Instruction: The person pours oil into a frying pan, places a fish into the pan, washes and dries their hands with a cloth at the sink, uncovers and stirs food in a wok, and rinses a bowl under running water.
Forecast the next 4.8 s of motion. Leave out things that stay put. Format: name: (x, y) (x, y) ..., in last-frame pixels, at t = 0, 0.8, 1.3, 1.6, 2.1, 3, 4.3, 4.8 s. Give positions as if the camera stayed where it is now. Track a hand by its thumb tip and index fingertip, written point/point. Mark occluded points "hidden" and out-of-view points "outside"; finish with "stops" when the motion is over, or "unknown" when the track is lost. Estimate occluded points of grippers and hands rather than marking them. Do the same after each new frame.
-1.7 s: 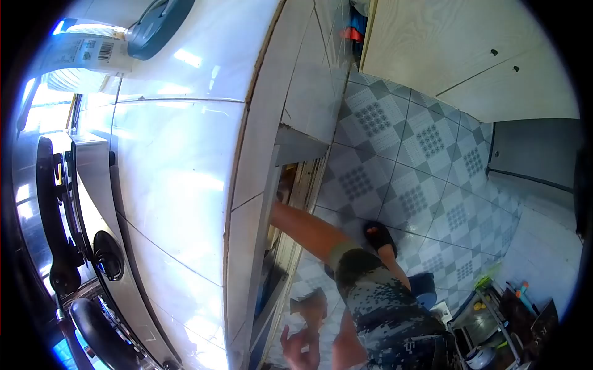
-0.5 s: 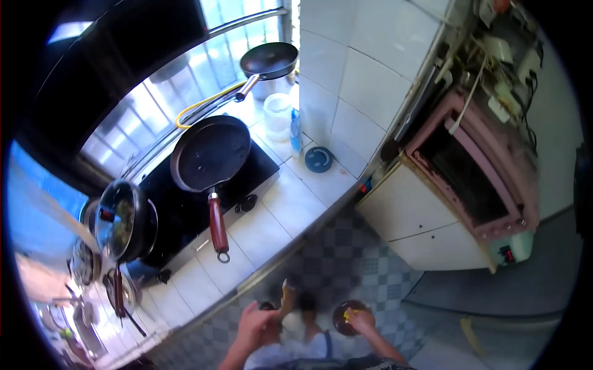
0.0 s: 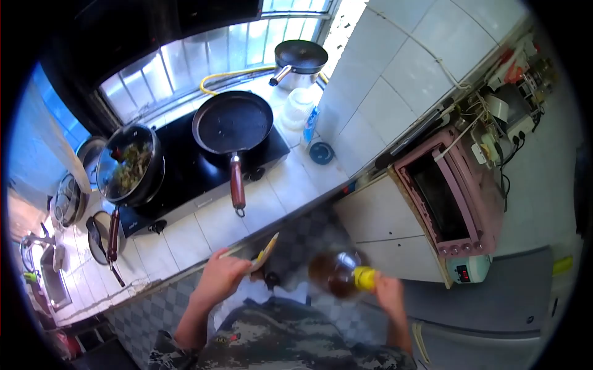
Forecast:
raw whole fish: (263, 255) (259, 229) (285, 207) (285, 205) (274, 211) (272, 219) (267, 210) (266, 210)
large oil bottle with yellow cap: (339, 274) (298, 165) (334, 147) (336, 149) (337, 151) (342, 177) (327, 155) (322, 158)
left hand: (242, 274)/(248, 267) (247, 256)/(250, 245) (278, 235)/(279, 222) (276, 233)/(277, 219) (265, 234)/(265, 221) (255, 228)/(257, 215) (254, 236)/(256, 221) (253, 239)/(256, 224)
right hand: (375, 273)/(372, 288) (317, 131)/(324, 144) (341, 145)/(338, 134) (329, 154)/(322, 135) (319, 151)/(318, 139) (311, 117)/(306, 126) (308, 177)/(316, 181) (309, 176)/(316, 180)

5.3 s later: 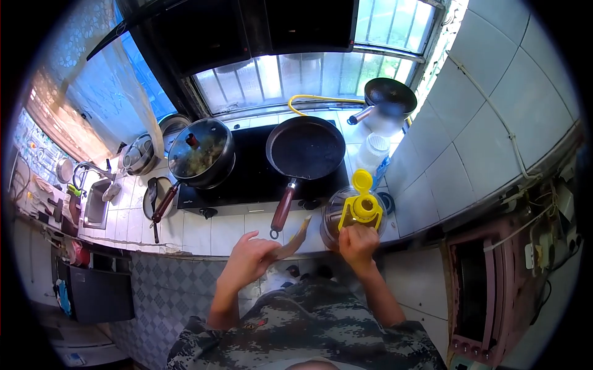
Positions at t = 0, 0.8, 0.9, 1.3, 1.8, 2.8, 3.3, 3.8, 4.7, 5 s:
raw whole fish: (293, 242) (292, 235) (291, 234) (296, 235) (307, 234) (312, 226) (301, 233) (187, 293) (104, 342) (84, 334)
small stringy fish scrap: hidden hidden hidden hidden hidden (329, 216) (330, 199) (184, 258) (60, 271) (51, 263)
left hand: (272, 259)/(278, 248) (271, 251)/(277, 238) (271, 251)/(277, 236) (284, 250)/(287, 235) (302, 247)/(302, 230) (301, 244)/(299, 226) (288, 254)/(286, 235) (185, 309)/(178, 297) (104, 344)/(101, 343) (84, 336)/(83, 336)
right hand: (344, 229)/(349, 235) (345, 228)/(350, 235) (345, 228)/(350, 235) (345, 228)/(350, 231) (322, 236)/(325, 229) (334, 213)/(340, 210) (353, 202)/(359, 199) (205, 248)/(200, 243) (55, 262)/(54, 260) (48, 257)/(48, 255)

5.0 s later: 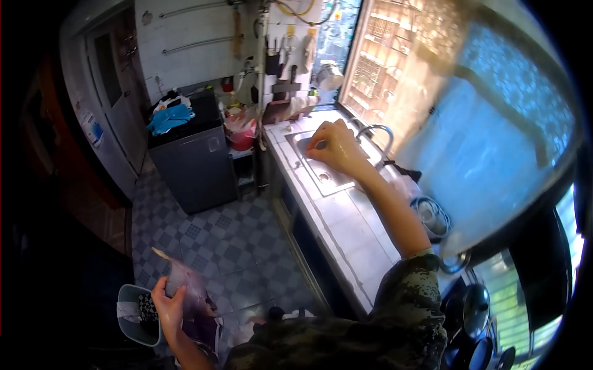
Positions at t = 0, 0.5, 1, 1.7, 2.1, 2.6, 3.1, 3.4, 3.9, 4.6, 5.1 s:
raw whole fish: (186, 287) (170, 188) (184, 129) (207, 97) (216, 98) (226, 107) (234, 118) (231, 113) (226, 106) (219, 106) (215, 99)
left hand: (183, 288)/(178, 283) (168, 190)/(165, 187) (181, 132)/(180, 131) (203, 100)/(204, 97) (212, 100)/(215, 97) (217, 107)/(226, 107) (224, 118)/(234, 117) (223, 113)/(235, 112) (221, 105)/(232, 103) (214, 104)/(226, 102) (211, 95)/(222, 92)
right hand: (312, 155)/(313, 153) (248, 105)/(249, 104) (238, 103)/(239, 103) (236, 118)/(238, 119) (212, 200)/(217, 208) (221, 115)/(224, 113) (230, 126)/(231, 124) (229, 123)/(230, 120) (225, 117)/(225, 116) (226, 112)/(225, 110) (230, 102)/(230, 98)

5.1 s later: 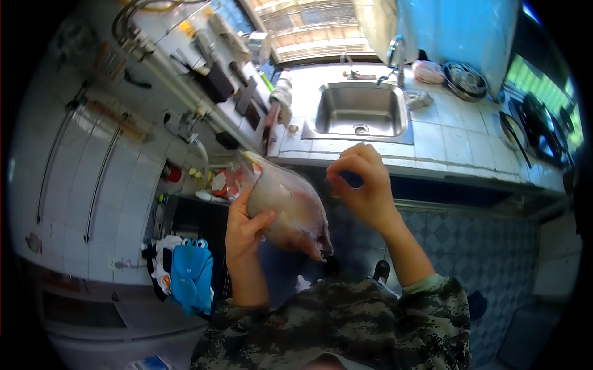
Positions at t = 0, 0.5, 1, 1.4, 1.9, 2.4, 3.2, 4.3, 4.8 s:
raw whole fish: (287, 207) (188, 208) (203, 187) (343, 157) (511, 175) (559, 185) hidden hidden hidden
left hand: (273, 213)/(269, 184) (176, 204)/(173, 192) (194, 181)/(192, 168) (336, 145)/(335, 129) (516, 164)/(512, 152) (563, 182)/(561, 178) unknown
right hand: (336, 179)/(337, 173) (243, 184)/(239, 177) (307, 204)/(312, 200) (387, 296)/(393, 301) (430, 308)/(430, 308) (492, 285)/(487, 295) (551, 277)/(550, 278) (572, 218)/(571, 218) (575, 207)/(575, 206)

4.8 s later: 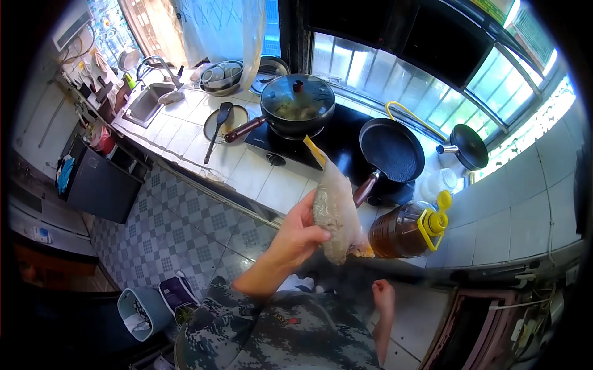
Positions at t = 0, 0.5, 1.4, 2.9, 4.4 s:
raw whole fish: (336, 208) (323, 196) (286, 215) (301, 171) hidden
large oil bottle with yellow cap: (403, 231) (403, 231) (403, 231) (408, 228) (444, 203)
left hand: (333, 233)/(334, 186) (315, 218)/(320, 176) (284, 212)/(277, 191) (297, 168)/(292, 153) (453, 193)/(463, 195)
right hand: (375, 285)/(376, 283) (372, 278)/(373, 277) (386, 274)/(388, 280) (442, 217)/(439, 233) (480, 83)/(480, 118)

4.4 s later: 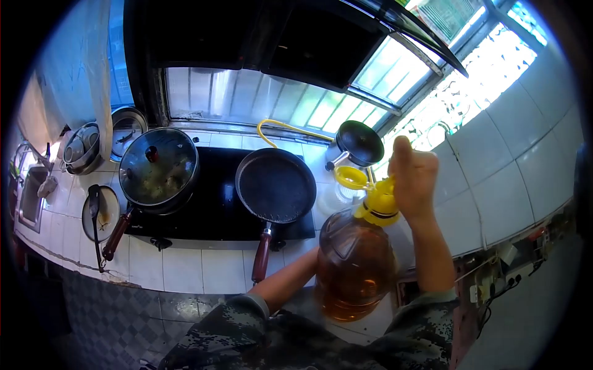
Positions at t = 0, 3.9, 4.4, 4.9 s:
large oil bottle with yellow cap: (357, 261) (340, 236) (346, 233) (360, 268)
right hand: (402, 144)/(396, 180) (325, 106)/(326, 138) (335, 92)/(338, 128) (433, 136)/(417, 173)

